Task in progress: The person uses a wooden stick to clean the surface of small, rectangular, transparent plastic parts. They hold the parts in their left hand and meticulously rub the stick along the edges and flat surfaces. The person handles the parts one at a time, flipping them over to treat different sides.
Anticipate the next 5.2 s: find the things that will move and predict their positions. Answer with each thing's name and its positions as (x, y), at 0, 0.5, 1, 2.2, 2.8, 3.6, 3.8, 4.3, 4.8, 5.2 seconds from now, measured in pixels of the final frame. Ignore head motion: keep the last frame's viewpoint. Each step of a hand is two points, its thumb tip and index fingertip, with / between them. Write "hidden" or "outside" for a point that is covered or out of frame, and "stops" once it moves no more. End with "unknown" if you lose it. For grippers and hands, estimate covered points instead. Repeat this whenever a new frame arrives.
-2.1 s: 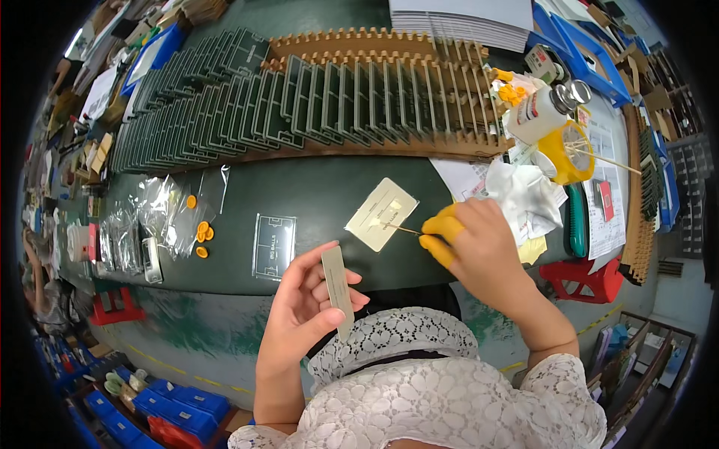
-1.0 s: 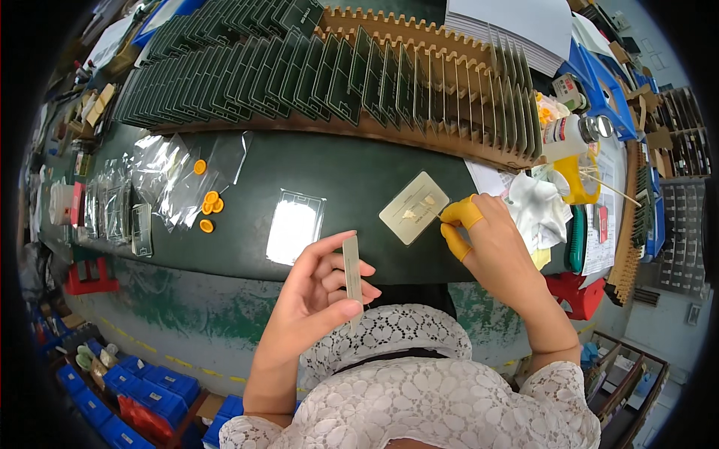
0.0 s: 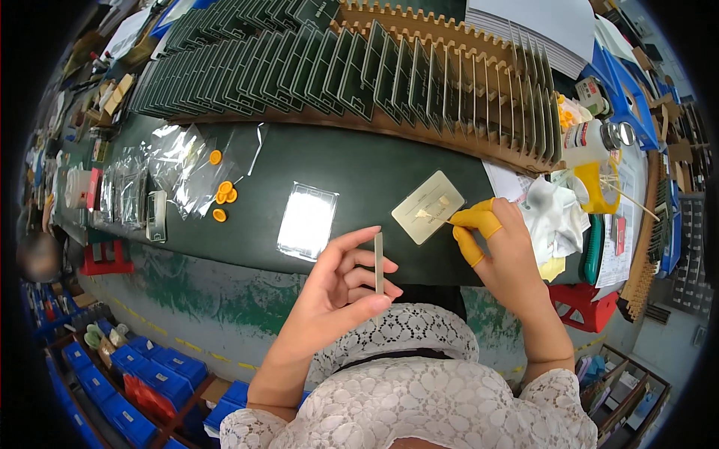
green and cream rectangular printed plate: (379, 275) (405, 269) (411, 270) (409, 270) (410, 271) (410, 271) (410, 271) hidden hidden hidden
thin wooden stick: (445, 221) (447, 265) (444, 265) (440, 270) stops
left hand: (391, 300)/(373, 232) (413, 312)/(389, 226) (417, 312)/(393, 229) stops
right hand: (460, 236)/(466, 223) (462, 277)/(466, 259) (463, 276)/(468, 258) (461, 280)/(463, 263) stops

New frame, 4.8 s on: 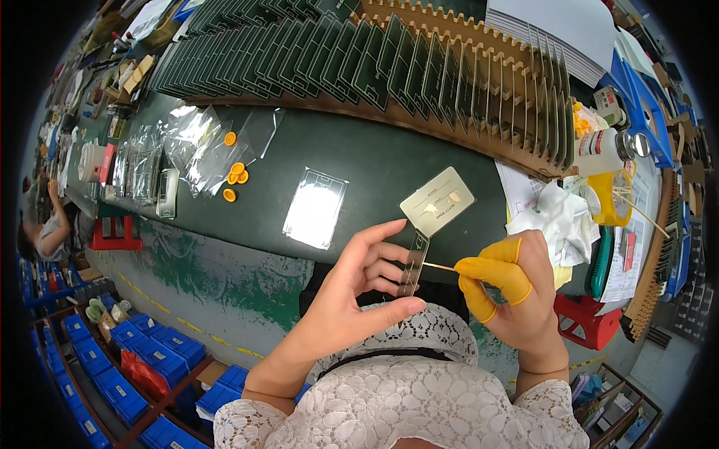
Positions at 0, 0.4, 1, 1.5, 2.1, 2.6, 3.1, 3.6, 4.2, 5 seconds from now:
green and cream rectangular printed plate: hidden hidden (414, 265) (414, 265) (404, 258) (396, 252) (400, 254) (421, 256) (422, 260) (417, 264)
thin wooden stick: (444, 267) (444, 267) (446, 261) (445, 261) (445, 261) (453, 217) (447, 215) (472, 236) (461, 256) (454, 263)

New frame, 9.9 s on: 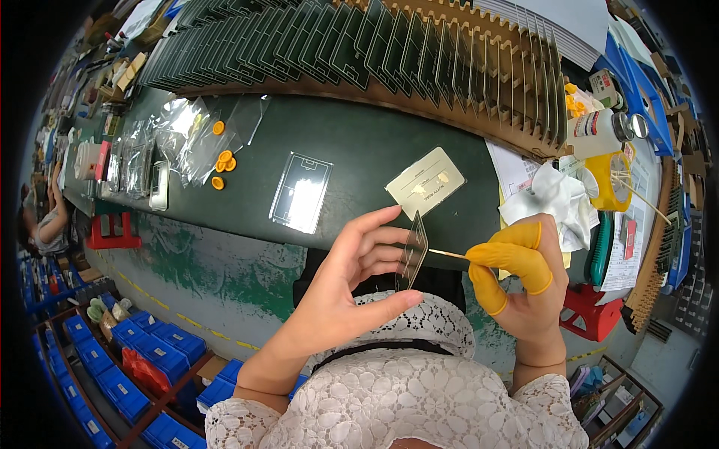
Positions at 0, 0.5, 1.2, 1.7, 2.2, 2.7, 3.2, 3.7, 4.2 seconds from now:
green and cream rectangular printed plate: (413, 251) (415, 252) (405, 249) (403, 249) (404, 250) (404, 251) (403, 252) (404, 262) (375, 251)
thin wooden stick: (449, 254) (450, 261) (450, 271) (437, 285) (434, 287) (433, 286) (434, 285) (449, 264) (501, 211)

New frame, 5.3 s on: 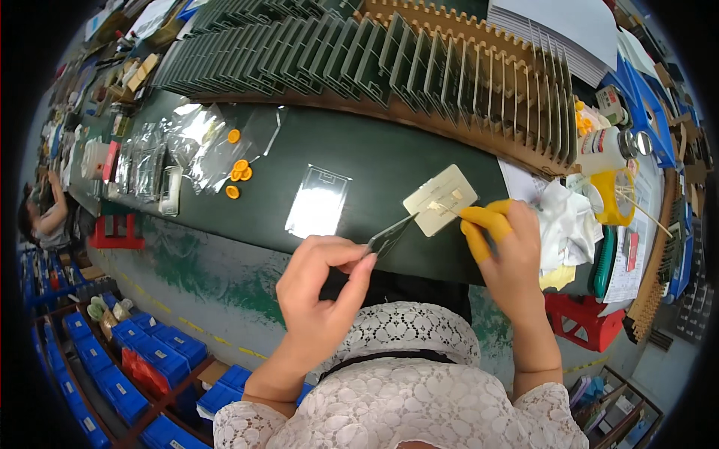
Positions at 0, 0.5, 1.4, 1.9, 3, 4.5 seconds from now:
thin wooden stick: (452, 210) (445, 279) (423, 273) (428, 278) (420, 283) (416, 277)
left hand: (367, 259)/(359, 251) (373, 262)/(380, 262) unknown
right hand: (470, 229)/(474, 214) (455, 292)/(465, 277) (434, 290)/(442, 273) (439, 294)/(446, 278) (428, 304)/(437, 289) (426, 294)/(433, 277)

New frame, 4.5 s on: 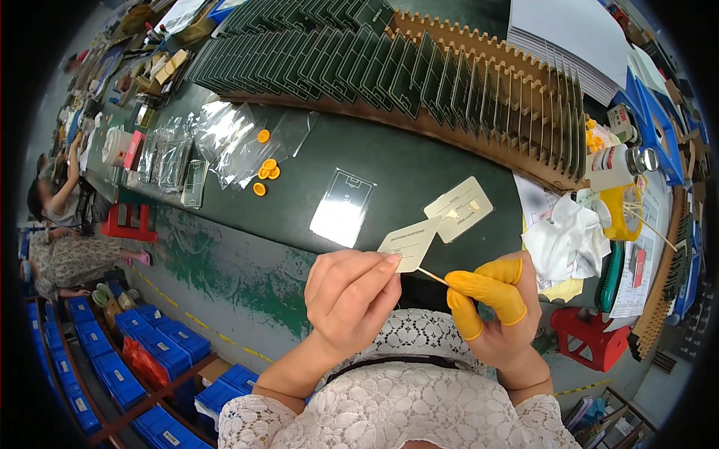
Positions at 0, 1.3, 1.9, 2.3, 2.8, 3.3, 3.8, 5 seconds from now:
thin wooden stick: (435, 277) (439, 262) (444, 258) (443, 260) (444, 261) (444, 265) (442, 273) (430, 281)
right hand: (443, 295)/(452, 277) (449, 284)/(460, 262) (451, 279)/(461, 259) (453, 280)/(463, 260) (454, 281)/(463, 261) (455, 282)/(462, 264) (452, 291)/(459, 272) (443, 297)/(451, 276)

